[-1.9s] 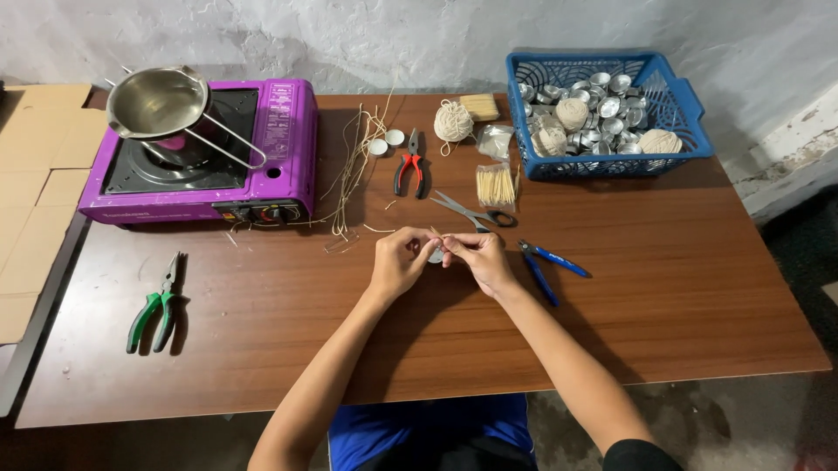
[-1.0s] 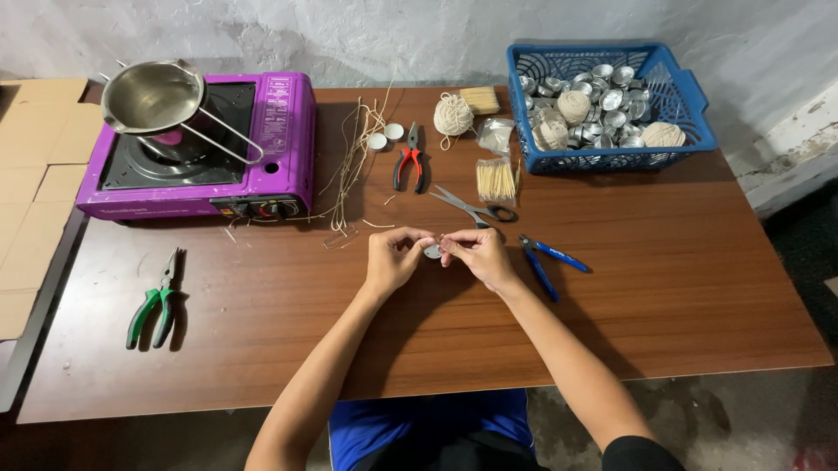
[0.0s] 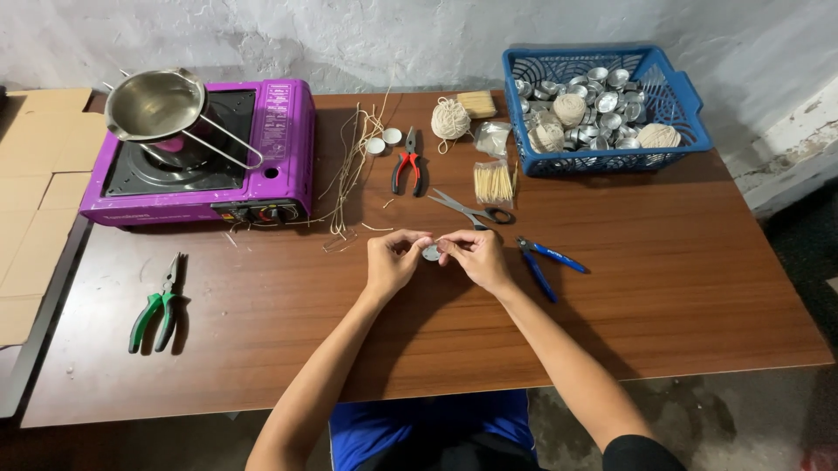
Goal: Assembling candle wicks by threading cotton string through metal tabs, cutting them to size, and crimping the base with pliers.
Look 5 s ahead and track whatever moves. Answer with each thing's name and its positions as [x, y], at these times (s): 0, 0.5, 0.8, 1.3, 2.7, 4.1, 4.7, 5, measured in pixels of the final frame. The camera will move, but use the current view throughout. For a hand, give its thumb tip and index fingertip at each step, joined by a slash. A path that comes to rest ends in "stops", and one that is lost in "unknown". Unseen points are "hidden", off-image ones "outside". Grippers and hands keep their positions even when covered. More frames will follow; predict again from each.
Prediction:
blue-handled cutters: [540, 259] [540, 259] [540, 259] [540, 259] [540, 259] [488, 256] [489, 269] [489, 269]
left hand: [432, 239]/[431, 236] [428, 241]/[427, 235] [422, 245]/[422, 239] [421, 251]/[420, 245] [430, 265]/[428, 259] [422, 270]/[417, 252] [428, 275]/[408, 246] [431, 273]/[417, 243]
right hand: [438, 241]/[434, 240] [443, 247]/[439, 234] [446, 247]/[443, 239] [449, 244]/[446, 241] [429, 236]/[428, 226] [473, 285]/[505, 256] [441, 272]/[446, 243] [441, 272]/[444, 247]

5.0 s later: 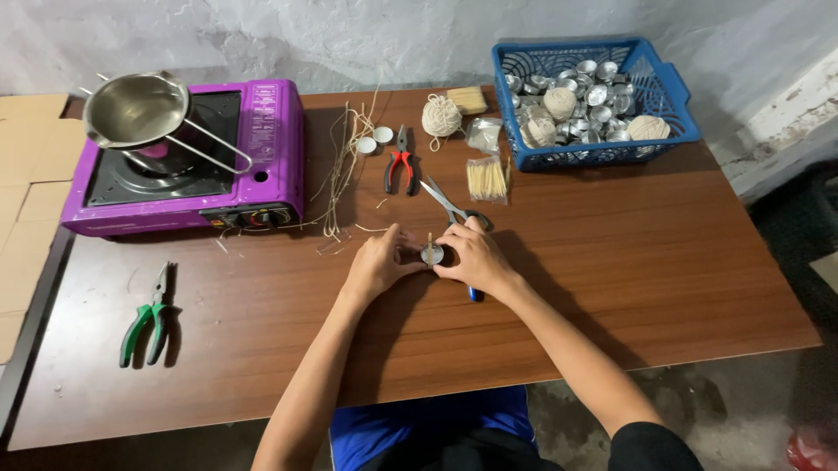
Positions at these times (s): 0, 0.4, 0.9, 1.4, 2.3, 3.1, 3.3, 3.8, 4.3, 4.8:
small aluminum tealight cup: [432, 255] [489, 233] [524, 210] stops
wooden toothpick wick holder: [431, 249] [487, 226] [523, 205] [522, 204] [523, 205] [520, 211] stops
left hand: [426, 273]/[411, 243] [481, 247]/[465, 221] [496, 203]/[499, 191] [510, 224]/[509, 195] [492, 232]/[485, 208] [404, 227]/[400, 234] stops
right hand: [436, 271]/[438, 246] [491, 250]/[492, 225] [526, 227]/[527, 205] [528, 231]/[526, 197] [518, 233]/[518, 188] [537, 223]/[536, 183] stops

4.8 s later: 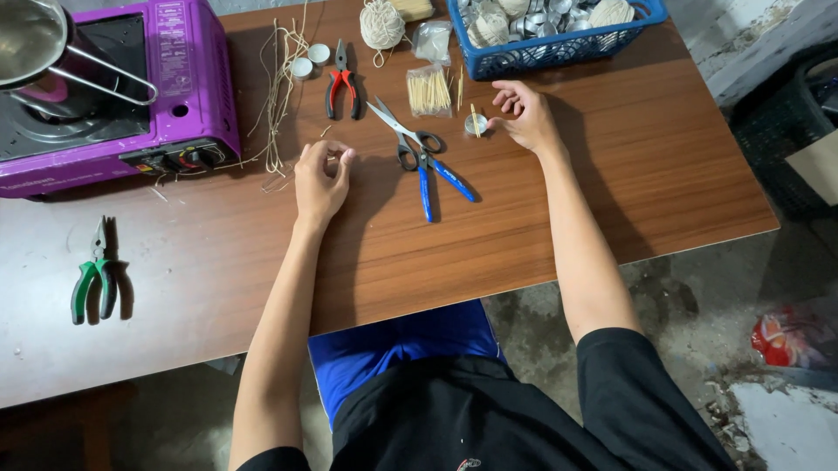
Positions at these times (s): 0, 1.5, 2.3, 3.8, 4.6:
left hand: [349, 149]/[346, 158] [348, 148]/[346, 157] [349, 149]/[347, 157] [350, 151]/[347, 155] [400, 130]/[408, 121]
right hand: [488, 124]/[492, 87] [488, 124]/[492, 85] [488, 124]/[492, 87] [504, 87]/[504, 75] [547, 18]/[542, 3]

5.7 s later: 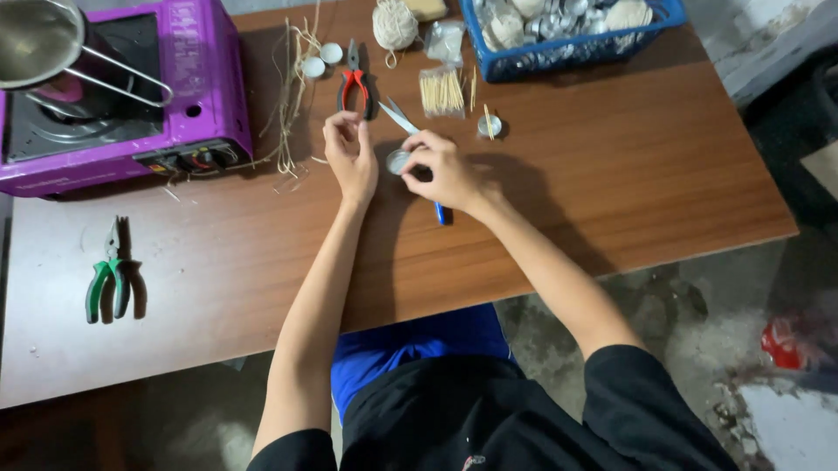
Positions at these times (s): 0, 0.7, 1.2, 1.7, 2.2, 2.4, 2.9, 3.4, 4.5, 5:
small aluminum tealight cup: [398, 162] [388, 185] [387, 186] [388, 185] [387, 184] [387, 185] [387, 186] [387, 185] [379, 191] [379, 187]
left hand: [361, 122]/[356, 115] [346, 130]/[341, 127] [346, 129]/[340, 126] [346, 130]/[340, 125] [347, 129]/[341, 124] [347, 130]/[340, 124] [347, 129]/[341, 124] [347, 129]/[340, 125] [381, 198]/[367, 166] [390, 205]/[381, 175]
right hand: [404, 173]/[405, 169] [392, 202]/[395, 171] [392, 203]/[393, 171] [393, 201]/[390, 169] [393, 200]/[391, 169] [393, 200]/[390, 168] [393, 201]/[392, 170] [392, 201]/[391, 169] [388, 198]/[381, 168] [425, 151]/[425, 133]

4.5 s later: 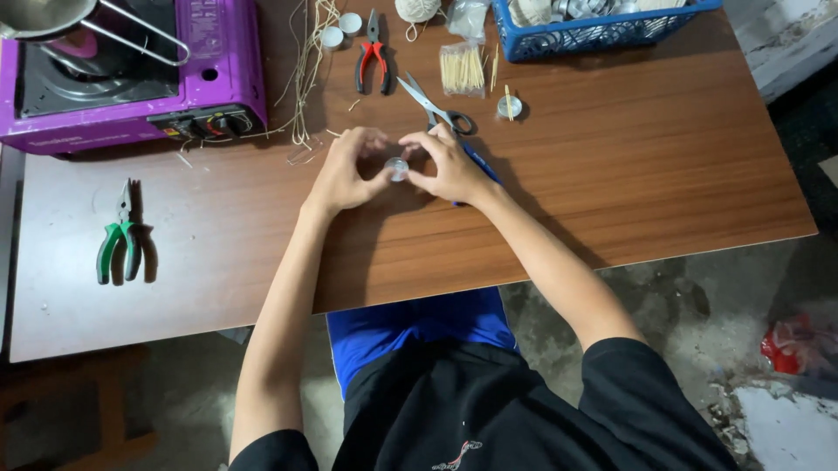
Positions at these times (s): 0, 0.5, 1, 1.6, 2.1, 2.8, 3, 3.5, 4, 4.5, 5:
short piece of wick string: [333, 132] [333, 132] [352, 130] [374, 122] [386, 122] [384, 121] [384, 121] [376, 118] [380, 116] [381, 116] [389, 120]
left hand: [399, 175]/[387, 141] [407, 184]/[399, 152] [356, 140]/[346, 129] [380, 129]/[378, 123] [396, 135]/[384, 121] [389, 126]/[388, 129] [387, 127]/[386, 129] [385, 130]/[385, 124] [386, 129]/[387, 124] [385, 128]/[387, 124] [392, 134]/[391, 127]
right hand: [405, 177]/[400, 145] [444, 130]/[446, 112] [446, 133]/[448, 113] [444, 127]/[444, 114] [401, 131]/[399, 124] [396, 127]/[398, 123] [395, 126]/[397, 122] [455, 91]/[456, 86] [445, 99]/[443, 94] [424, 128]/[421, 117] [408, 134]/[407, 121]

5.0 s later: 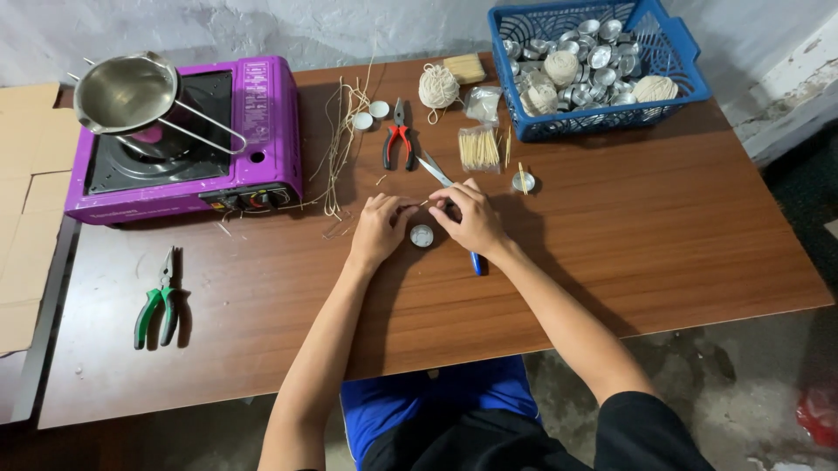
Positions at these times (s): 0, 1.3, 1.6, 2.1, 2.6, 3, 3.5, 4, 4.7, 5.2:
clear bag of toothpicks: [478, 148] [478, 148] [478, 148] [478, 148] [480, 142] [487, 140] [491, 139] stops
right hand: [431, 210]/[431, 199] [491, 171]/[489, 162] [513, 166]/[515, 155] [506, 166]/[504, 157] [475, 175]/[472, 166] [480, 174]/[474, 160] [483, 173]/[474, 158] [479, 164]/[472, 160] [474, 157]/[478, 161] [474, 154]/[476, 161]

